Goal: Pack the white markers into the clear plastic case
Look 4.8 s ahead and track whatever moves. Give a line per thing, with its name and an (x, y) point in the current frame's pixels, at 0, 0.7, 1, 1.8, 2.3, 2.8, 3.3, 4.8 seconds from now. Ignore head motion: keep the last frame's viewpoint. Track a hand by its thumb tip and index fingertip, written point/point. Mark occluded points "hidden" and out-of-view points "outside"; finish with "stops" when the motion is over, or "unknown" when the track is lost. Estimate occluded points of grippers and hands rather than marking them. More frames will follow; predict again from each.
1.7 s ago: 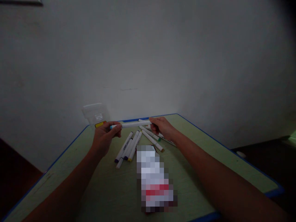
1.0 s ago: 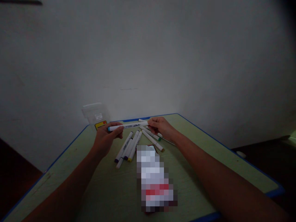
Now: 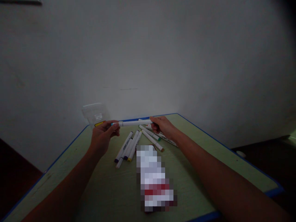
right hand: (149, 118)/(153, 126) (146, 123)/(151, 127) (147, 121)/(151, 127) (147, 120)/(150, 128) (146, 122)/(149, 128) (146, 123)/(149, 129) (146, 122)/(150, 129) (147, 120)/(151, 127)

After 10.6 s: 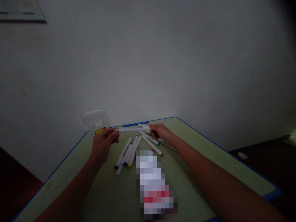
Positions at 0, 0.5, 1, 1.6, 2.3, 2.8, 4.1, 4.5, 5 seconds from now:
white marker with turquoise cap: (132, 129) (131, 132) (135, 119) (93, 132) (92, 97) (92, 132) (98, 134) stops
clear plastic case with yellow label: hidden hidden (97, 132) (101, 139) (105, 142) (116, 144) (114, 141) (111, 141) (110, 141)
left hand: (119, 133)/(119, 131) (122, 134)/(121, 131) (86, 114)/(83, 108) (71, 104)/(84, 114) (91, 139)/(84, 124) (102, 143)/(91, 126) (105, 139)/(94, 124) stops
right hand: (148, 125)/(152, 132) (146, 129)/(149, 135) (132, 124)/(134, 125) (99, 139)/(94, 136) (87, 106)/(87, 107) (95, 127)/(91, 127) (150, 135)/(150, 136) (161, 136)/(159, 135) (159, 140)/(158, 140)

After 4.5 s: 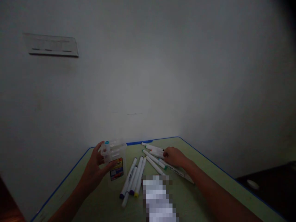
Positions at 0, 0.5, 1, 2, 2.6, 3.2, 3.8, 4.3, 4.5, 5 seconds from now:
white marker with light blue cap: (179, 172) (176, 172) (173, 160) (114, 148) (115, 147) (123, 130) (158, 128) (155, 145) (154, 140) (121, 134)
clear plastic case with yellow label: (115, 162) (114, 161) (115, 161) (120, 161) (120, 161) (120, 160) (120, 160) (120, 155) (118, 153) (115, 161)
left hand: (116, 160)/(104, 143) (116, 160)/(105, 143) (116, 160)/(104, 143) (114, 162)/(103, 144) (114, 162)/(104, 144) (100, 161)/(93, 143) (112, 150)/(110, 145) (120, 149)/(112, 145) (118, 148)/(108, 142) (114, 165)/(102, 142)
right hand: (167, 158)/(165, 158) (166, 163)/(165, 163) (165, 147)/(164, 145) (112, 141)/(111, 139) (115, 138)/(116, 137) (132, 117)/(134, 118) (164, 110)/(166, 112) (164, 129)/(166, 132) (165, 125)/(166, 128) (127, 121)/(128, 122)

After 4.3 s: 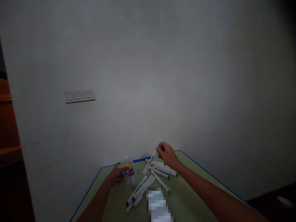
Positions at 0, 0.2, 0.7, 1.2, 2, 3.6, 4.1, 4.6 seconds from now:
white marker with turquoise cap: hidden hidden hidden hidden (130, 163) (125, 171) (127, 173) (127, 172)
white marker with light blue cap: (151, 160) (150, 156) (128, 154) hidden hidden hidden hidden hidden
clear plastic case with yellow label: (129, 171) (126, 170) (125, 176) (126, 174) (126, 171) (121, 182) stops
red smartphone with lit screen: (160, 208) (160, 208) (160, 208) (160, 208) (160, 208) (160, 208) (160, 218) (199, 218)
left hand: (128, 165)/(121, 163) (126, 165)/(118, 160) (124, 178)/(114, 160) (126, 180)/(116, 161) (127, 178)/(116, 159) (122, 196)/(119, 182) stops
right hand: (157, 147)/(158, 150) (157, 144)/(159, 146) (131, 143)/(131, 144) (126, 162)/(125, 156) unknown

